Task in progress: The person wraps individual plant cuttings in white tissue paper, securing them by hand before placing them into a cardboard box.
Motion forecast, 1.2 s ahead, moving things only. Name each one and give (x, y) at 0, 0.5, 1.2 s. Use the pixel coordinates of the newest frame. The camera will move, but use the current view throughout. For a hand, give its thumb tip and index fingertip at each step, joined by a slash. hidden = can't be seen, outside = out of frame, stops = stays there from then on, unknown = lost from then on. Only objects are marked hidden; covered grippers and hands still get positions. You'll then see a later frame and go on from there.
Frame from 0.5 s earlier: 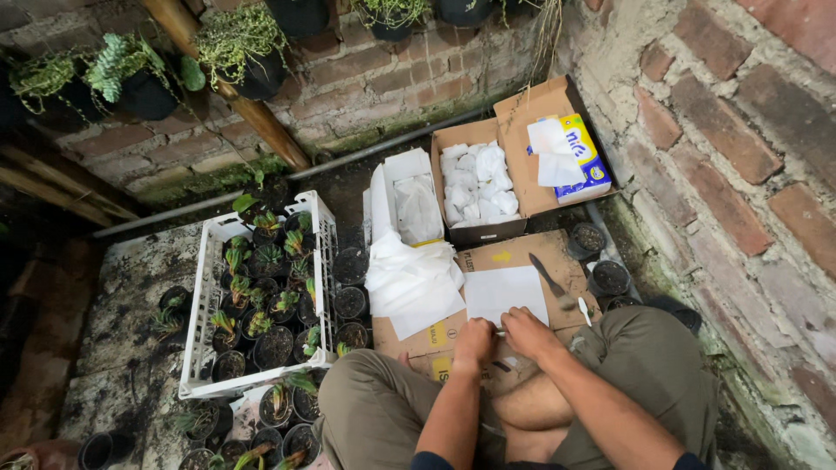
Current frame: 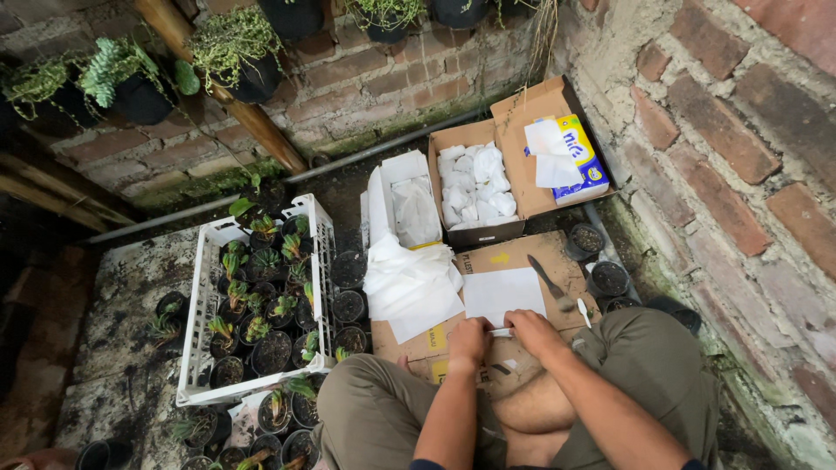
left hand: (489, 335)/(491, 330) (459, 318)/(460, 308) (495, 327)/(498, 326)

